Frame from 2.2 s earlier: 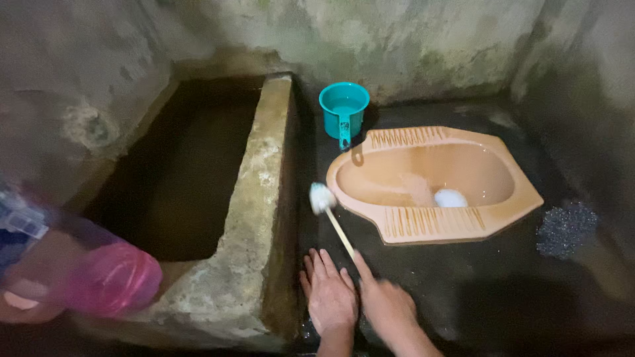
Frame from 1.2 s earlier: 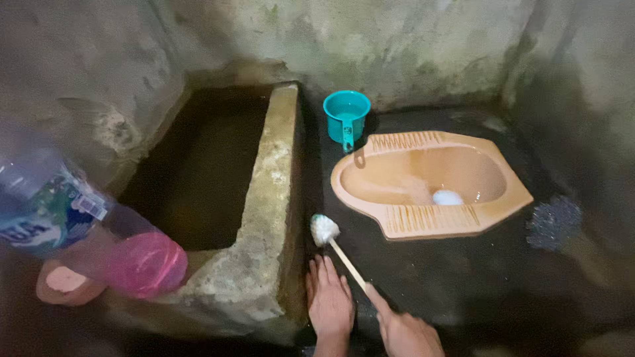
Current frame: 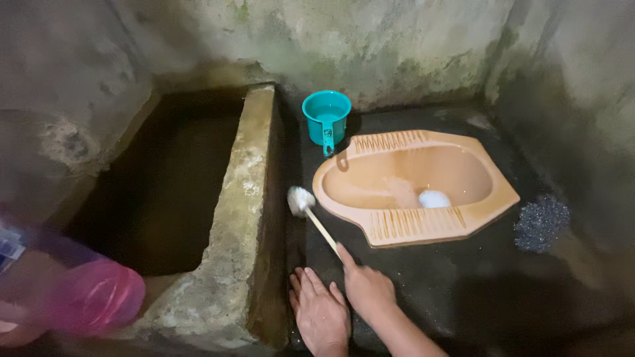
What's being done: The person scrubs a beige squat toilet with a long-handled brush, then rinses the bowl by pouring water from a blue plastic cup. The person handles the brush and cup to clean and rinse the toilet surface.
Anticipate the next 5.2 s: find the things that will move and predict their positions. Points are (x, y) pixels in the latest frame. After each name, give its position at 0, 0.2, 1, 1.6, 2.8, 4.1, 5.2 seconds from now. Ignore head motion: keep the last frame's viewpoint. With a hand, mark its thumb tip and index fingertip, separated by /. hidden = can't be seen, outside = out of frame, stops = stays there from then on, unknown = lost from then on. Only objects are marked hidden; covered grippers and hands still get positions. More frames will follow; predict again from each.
long-handled toilet brush: (326, 236) (332, 231) (327, 213) (337, 239) (312, 231) (322, 288) (319, 259)
left hand: (331, 283)/(303, 266) (333, 282)/(306, 269) (332, 280)/(304, 264) (330, 279)/(302, 263) (329, 287)/(304, 262) (338, 298)/(313, 277) (328, 296)/(311, 268)
right hand: (349, 273)/(343, 248) (354, 263)/(347, 240) (343, 245)/(339, 224) (358, 284)/(356, 256) (325, 260)/(325, 240) (345, 331)/(336, 307) (335, 289)/(330, 276)

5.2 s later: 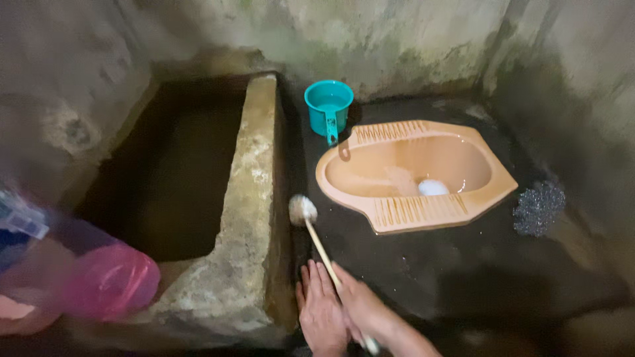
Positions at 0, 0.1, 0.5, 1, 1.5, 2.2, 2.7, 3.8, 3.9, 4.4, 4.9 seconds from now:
long-handled toilet brush: (322, 252) (319, 238) (332, 276) (319, 234) (340, 281) (341, 262) (332, 241) (349, 228) (372, 245) (337, 215) (349, 251)
left hand: (333, 289)/(315, 261) (336, 297)/(317, 263) (341, 290)/(315, 266) (340, 296)/(315, 261) (343, 292)/(315, 267) (342, 287)/(316, 265) (344, 281)/(315, 260) (345, 280)/(317, 261) (345, 280)/(316, 262) (341, 280)/(311, 258) (338, 279)/(313, 266)
right hand: (339, 282)/(333, 269) (330, 264)/(326, 249) (354, 313)/(346, 295) (332, 266)/(330, 244) (368, 325)/(360, 301) (368, 305)/(361, 281) (351, 268)/(345, 247) (373, 260)/(366, 237) (399, 282)/(392, 257) (358, 246)/(354, 226) (380, 299)/(372, 270)

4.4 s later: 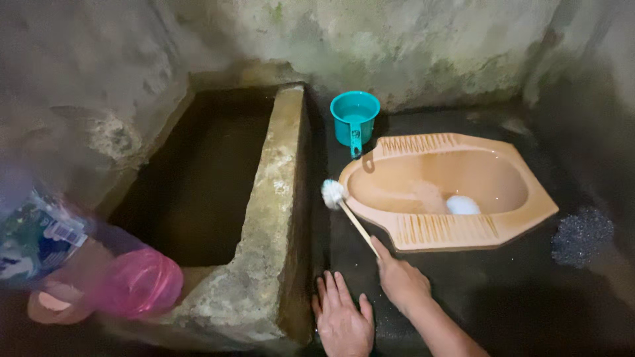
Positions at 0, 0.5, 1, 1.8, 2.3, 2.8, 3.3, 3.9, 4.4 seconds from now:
long-handled toilet brush: (361, 229) (371, 266) (343, 217) (346, 225) (350, 208) (348, 209) (345, 211) (350, 204) (353, 204)
left hand: (362, 297)/(332, 272) (359, 296)/(334, 279) (361, 283)/(339, 256) (363, 290)/(341, 259) (365, 279)/(339, 254) (363, 281)/(336, 255) (362, 287)/(334, 261) (357, 290)/(333, 261) (355, 292)/(332, 265)
right hand: (381, 262)/(378, 242) (402, 320)/(395, 288) (362, 263)/(358, 235) (366, 273)/(363, 242) (367, 248)/(363, 222) (365, 254)/(361, 223) (360, 255)/(358, 229) (364, 255)/(364, 222) (365, 255)/(365, 220)

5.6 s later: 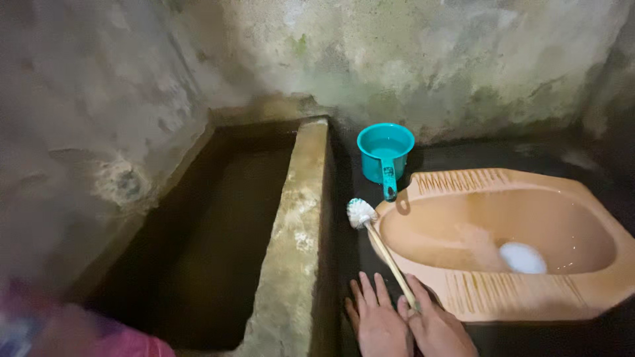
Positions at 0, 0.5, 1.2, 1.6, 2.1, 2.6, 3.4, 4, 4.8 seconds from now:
long-handled toilet brush: (389, 260) (399, 253) (377, 215) (383, 239) (382, 219) (388, 214) (398, 234) (378, 213) (360, 202)
left hand: (402, 298)/(373, 275) (407, 286)/(379, 262) (411, 290)/(384, 264) (402, 300)/(382, 266) (408, 293)/(384, 265) (411, 285)/(381, 262) (406, 275)/(377, 250) (404, 285)/(378, 255) (395, 276)/(373, 262)
right hand: (414, 308)/(412, 270) (420, 298)/(415, 265) (392, 253)/(387, 226) (412, 285)/(408, 261) (399, 258)/(394, 228) (412, 259)/(411, 254) (416, 280)/(418, 248) (391, 246)/(384, 222) (367, 226)/(364, 212)

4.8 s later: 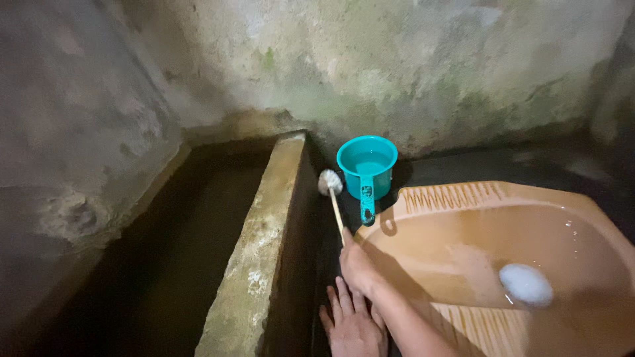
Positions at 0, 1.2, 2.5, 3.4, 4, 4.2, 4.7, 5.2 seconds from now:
long-handled toilet brush: (339, 220) (356, 241) (345, 234) (367, 241) (369, 258) stops
blue plastic cup with handle: (367, 167) (367, 167) (367, 167) (367, 167) (367, 167) (374, 166) (402, 170) (460, 161)
left hand: (373, 304)/(351, 287) (370, 311)/(349, 270) (370, 294)/(349, 263) stops
right hand: (345, 248)/(345, 230) (376, 285)/(372, 256) (353, 266)/(353, 242) (381, 293)/(379, 261) (374, 220)/(381, 215) (371, 204)/(364, 202) (418, 206)/(412, 209) (475, 194)/(463, 201)

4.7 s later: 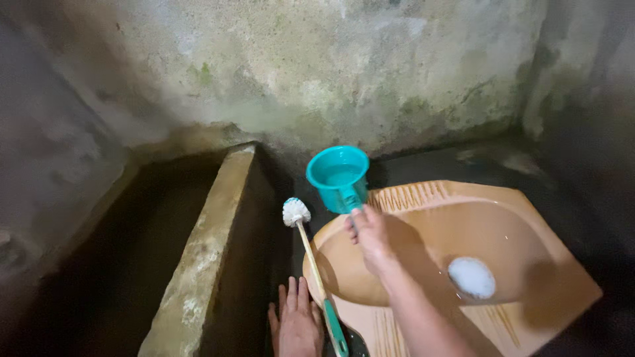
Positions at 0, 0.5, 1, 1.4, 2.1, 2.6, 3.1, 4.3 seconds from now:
long-handled toilet brush: (315, 266) (315, 266) (311, 270) (316, 251) (310, 228) (321, 239) (324, 240) (329, 245)
blue plastic cup with handle: (338, 178) (389, 165) (380, 166) stops
left hand: (315, 304)/(299, 280) (311, 303)/(295, 279) (308, 277)/(297, 260) (309, 267)/(298, 249) (313, 275)/(301, 251) (310, 273)/(299, 247) stops
right hand: (354, 212)/(350, 215) (404, 195)/(396, 202) (322, 305)/(331, 288) (333, 289)/(333, 263) (317, 275)/(317, 233) (342, 282)/(332, 250) (344, 278)/(335, 250) (346, 293)/(339, 258)

